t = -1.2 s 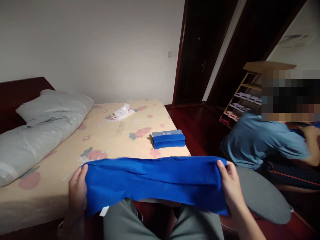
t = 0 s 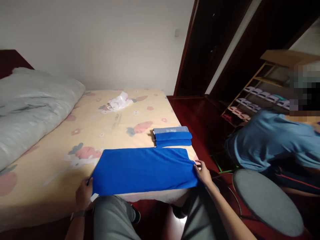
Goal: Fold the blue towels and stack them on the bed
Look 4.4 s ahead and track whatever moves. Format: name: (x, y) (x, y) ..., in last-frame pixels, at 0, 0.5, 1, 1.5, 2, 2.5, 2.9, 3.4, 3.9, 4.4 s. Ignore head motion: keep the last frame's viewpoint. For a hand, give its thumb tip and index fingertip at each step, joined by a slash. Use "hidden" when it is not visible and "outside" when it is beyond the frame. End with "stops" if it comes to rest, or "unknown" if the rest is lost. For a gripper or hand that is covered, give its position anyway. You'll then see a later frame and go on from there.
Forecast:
blue towel: (145, 171) (146, 172) (147, 173) (143, 170) (144, 170) (150, 169) (133, 173) (120, 182) (117, 181) (100, 175)
left hand: (92, 179)/(92, 180) (103, 158)/(101, 161) (103, 152)/(100, 153) (123, 176)/(120, 168) (161, 185)/(160, 178) (195, 185)/(195, 185) (120, 190)/(121, 189) (89, 200)/(92, 201) (89, 196)/(92, 197) (60, 202)/(61, 199)
right hand: (194, 166)/(195, 163) (185, 149)/(185, 151) (186, 145)/(187, 146) (194, 170)/(196, 170) (191, 155)/(190, 156) (185, 140)/(186, 144) (135, 141)/(139, 144) (106, 155)/(103, 156) (103, 153)/(103, 154) (127, 137)/(130, 135)

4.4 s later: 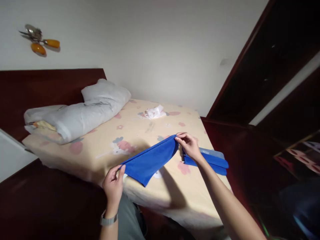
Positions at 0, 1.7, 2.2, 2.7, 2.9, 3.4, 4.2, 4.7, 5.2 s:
blue towel: (150, 160) (165, 173) (166, 175) (165, 175) (166, 174) (169, 157) (168, 135) (166, 168) (166, 172)
left hand: (123, 167)/(121, 166) (147, 187)/(144, 191) (146, 192)/(145, 191) (146, 195)/(149, 191) (147, 192)/(149, 188) (146, 148)/(147, 146) (147, 140)/(149, 139) (142, 184)/(147, 182) (144, 188)/(147, 186)
right hand: (177, 139)/(177, 139) (189, 192)/(191, 199) (191, 197)/(190, 197) (189, 203)/(184, 196) (192, 200)/(186, 194) (199, 154)/(194, 151) (188, 144)/(185, 143) (192, 197)/(185, 191) (190, 201)/(185, 196)

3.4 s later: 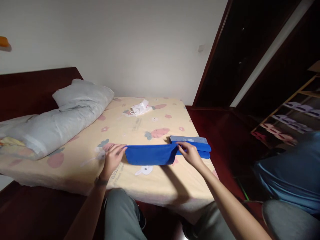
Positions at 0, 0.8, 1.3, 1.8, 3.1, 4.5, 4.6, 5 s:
blue towel: (151, 154) (150, 131) (154, 163) (154, 168) (154, 164) stops
left hand: (126, 149)/(127, 147) (130, 140)/(132, 138) (131, 184)/(137, 181) (133, 188)/(136, 185) (134, 178)/(135, 176) (140, 189)/(143, 178) stops
right hand: (179, 146)/(175, 143) (171, 137)/(169, 136) (179, 186)/(173, 181) (178, 190)/(174, 186) (176, 176)/(174, 177) (155, 193)/(152, 179) (149, 196)/(146, 180) (161, 193)/(158, 177)

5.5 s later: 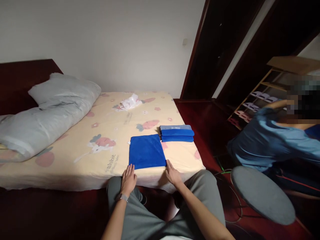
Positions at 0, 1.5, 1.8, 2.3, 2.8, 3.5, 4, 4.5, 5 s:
left hand: (133, 174)/(134, 165) (130, 164)/(130, 162) (130, 165)/(132, 163) (131, 166)/(132, 161) (139, 171)/(139, 162) (130, 171)/(134, 167) (131, 170)/(133, 167) (131, 165)/(130, 161) (130, 166)/(130, 162)
right hand: (168, 170)/(167, 160) (166, 159)/(166, 160) (166, 159)/(166, 159) (166, 160)/(166, 157) (159, 170)/(159, 161) (167, 165)/(163, 161) (167, 165)/(164, 162) (165, 159)/(164, 158) (166, 157)/(165, 157)

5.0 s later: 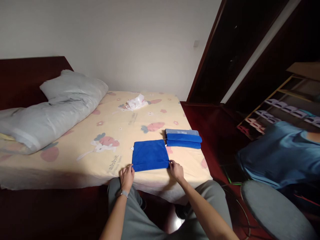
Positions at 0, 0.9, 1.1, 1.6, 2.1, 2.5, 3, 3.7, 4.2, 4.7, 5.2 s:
left hand: (132, 168)/(133, 165) (144, 175)/(146, 165) (143, 175)/(144, 165) (139, 174)/(142, 166) (133, 170)/(139, 165) (133, 175)/(138, 170) (133, 165)/(133, 163) (135, 165)/(133, 165) (132, 166)/(133, 165) (149, 171)/(151, 161) (147, 173)/(149, 163)
right hand: (171, 162)/(170, 162) (151, 174)/(149, 164) (150, 174)/(150, 164) (164, 171)/(162, 163) (167, 167)/(163, 162) (172, 172)/(167, 166) (171, 162)/(169, 161) (171, 162)/(171, 163) (171, 161)/(171, 163) (171, 162)/(170, 160) (151, 173)/(151, 162)

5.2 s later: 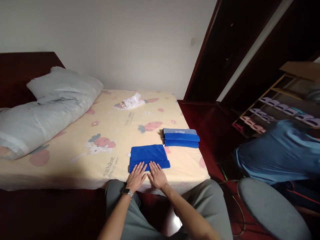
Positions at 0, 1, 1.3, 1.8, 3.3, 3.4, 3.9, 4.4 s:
left hand: (145, 174)/(147, 164) (133, 171)/(139, 167) (131, 175)/(138, 169) (131, 166)/(131, 162) (131, 164)/(130, 161) (131, 164)/(130, 161) (131, 164)/(131, 162) (133, 165)/(134, 159)
right hand: (149, 174)/(149, 163) (167, 167)/(162, 163) (168, 171)/(163, 166) (168, 163)/(166, 160) (168, 160)/(167, 158) (168, 159)/(167, 158) (169, 158)/(168, 156) (169, 158)/(167, 159)

